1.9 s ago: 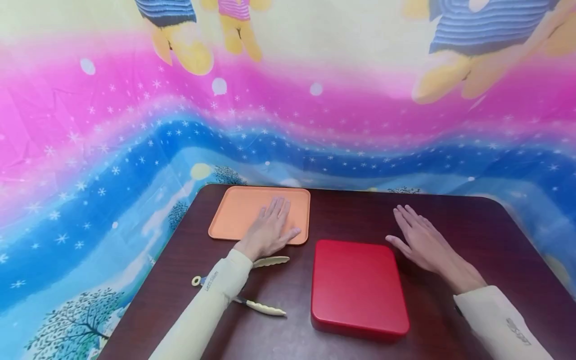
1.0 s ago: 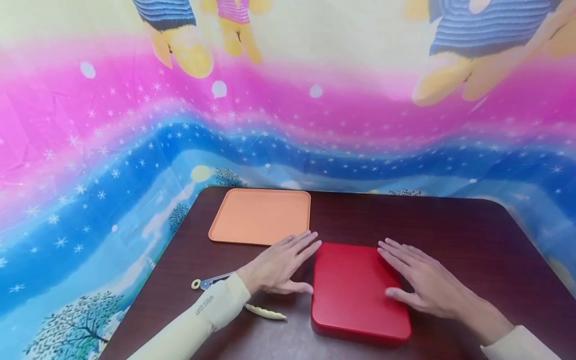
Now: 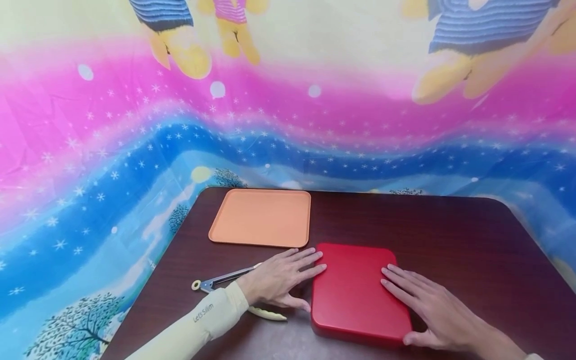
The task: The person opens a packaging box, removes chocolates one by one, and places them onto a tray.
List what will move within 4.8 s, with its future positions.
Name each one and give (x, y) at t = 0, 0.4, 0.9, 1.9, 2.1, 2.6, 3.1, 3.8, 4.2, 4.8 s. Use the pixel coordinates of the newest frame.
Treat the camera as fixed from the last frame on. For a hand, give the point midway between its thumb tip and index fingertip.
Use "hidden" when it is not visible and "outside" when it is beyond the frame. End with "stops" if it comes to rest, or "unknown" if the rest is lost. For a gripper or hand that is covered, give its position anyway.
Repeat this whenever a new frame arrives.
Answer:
red square box lid: (360, 289) (360, 290) (360, 289) (360, 289) (360, 288) (360, 286) (361, 281) (363, 269) (361, 259) (359, 235)
right hand: (396, 311) (401, 317) (403, 317) (403, 318) (403, 317) (405, 314) (405, 303) (409, 280) (408, 264) (399, 244)

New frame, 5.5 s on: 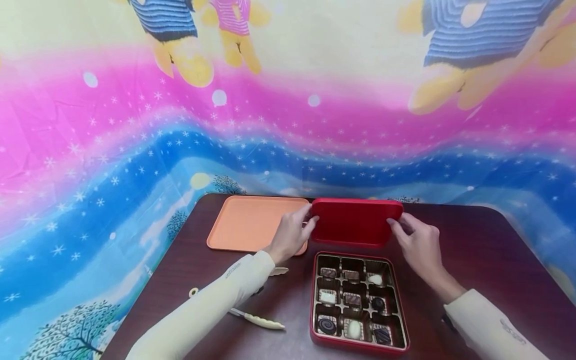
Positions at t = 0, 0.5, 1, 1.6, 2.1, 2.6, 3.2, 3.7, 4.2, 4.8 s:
left hand: (322, 216) (323, 205) (324, 202) (323, 212) (318, 220) (317, 222) (321, 225) (324, 224) (307, 219) (261, 273)
right hand: (394, 222) (388, 208) (385, 208) (381, 218) (381, 223) (381, 227) (381, 229) (381, 229) (398, 231) (401, 273)

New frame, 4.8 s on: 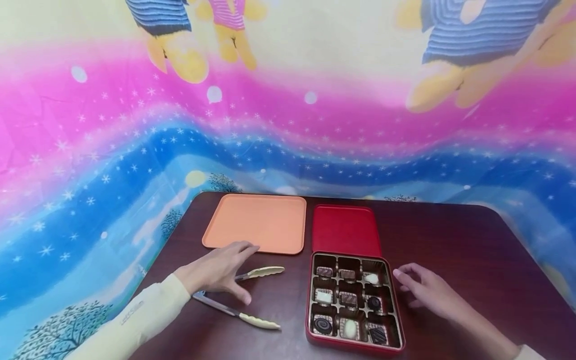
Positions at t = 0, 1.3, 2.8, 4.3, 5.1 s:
metal tongs with cream tips: (233, 297) (233, 295) (243, 264) (281, 242) (295, 245)
left hand: (257, 273) (230, 298) (239, 268) (274, 245) (288, 247)
right hand: (398, 273) (394, 290) (398, 293) stops

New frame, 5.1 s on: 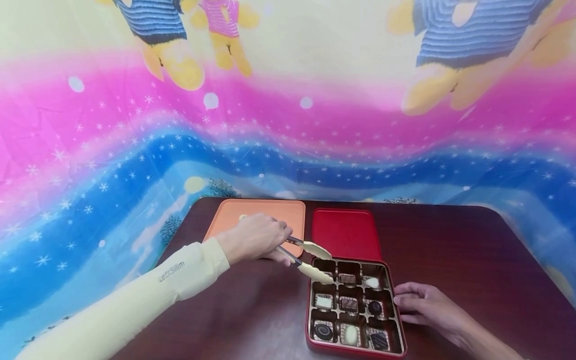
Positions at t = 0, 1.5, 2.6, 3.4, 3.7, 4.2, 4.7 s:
metal tongs with cream tips: (292, 250) (304, 250) (313, 255) (311, 250) (310, 242) (296, 209) (274, 190)
square brown chocolate: (326, 277) (326, 277) (324, 275) (327, 273) (329, 268) (321, 232) (298, 208)
left hand: (287, 252) (300, 254) (312, 251) (309, 252) (306, 246) (294, 214) (273, 195)

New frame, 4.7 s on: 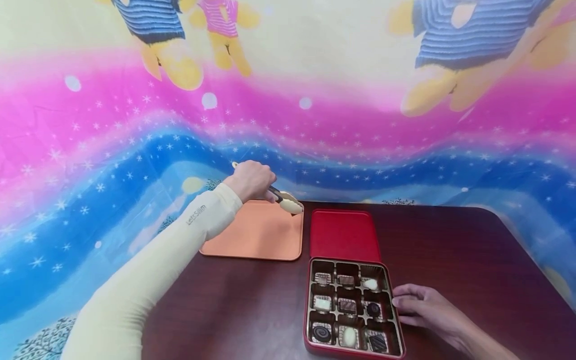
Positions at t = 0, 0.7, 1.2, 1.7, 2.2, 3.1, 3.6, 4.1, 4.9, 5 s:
metal tongs with cream tips: (273, 191) (267, 194) (268, 196) (268, 197) (273, 188) (317, 229) (323, 247) (329, 254) (336, 257) (336, 257)
square brown chocolate: (297, 209) (286, 209) stops
left hand: (271, 196) (266, 197) (267, 200) (266, 199) (273, 194) (314, 232) (319, 250) (326, 257) (334, 260) (335, 260)

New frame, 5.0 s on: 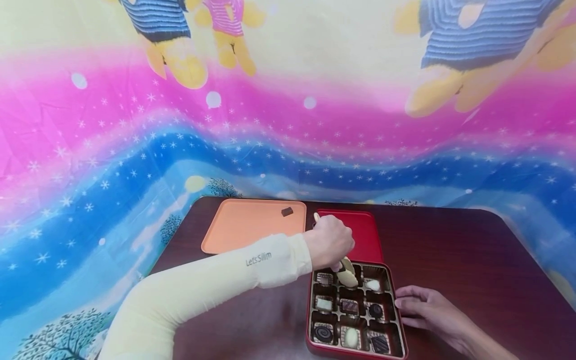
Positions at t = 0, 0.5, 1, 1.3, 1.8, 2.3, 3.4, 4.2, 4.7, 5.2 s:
metal tongs with cream tips: (339, 257) (339, 256) (338, 257) (340, 258) (341, 259) (340, 248) (276, 189) (252, 194) stops
square brown chocolate: (348, 280) (348, 280) (348, 280) (349, 280) (349, 279) (352, 272) (298, 204) (268, 208) stops
left hand: (338, 260) (337, 254) (337, 259) (339, 259) (339, 257) (336, 250) (277, 193) (252, 197) stops

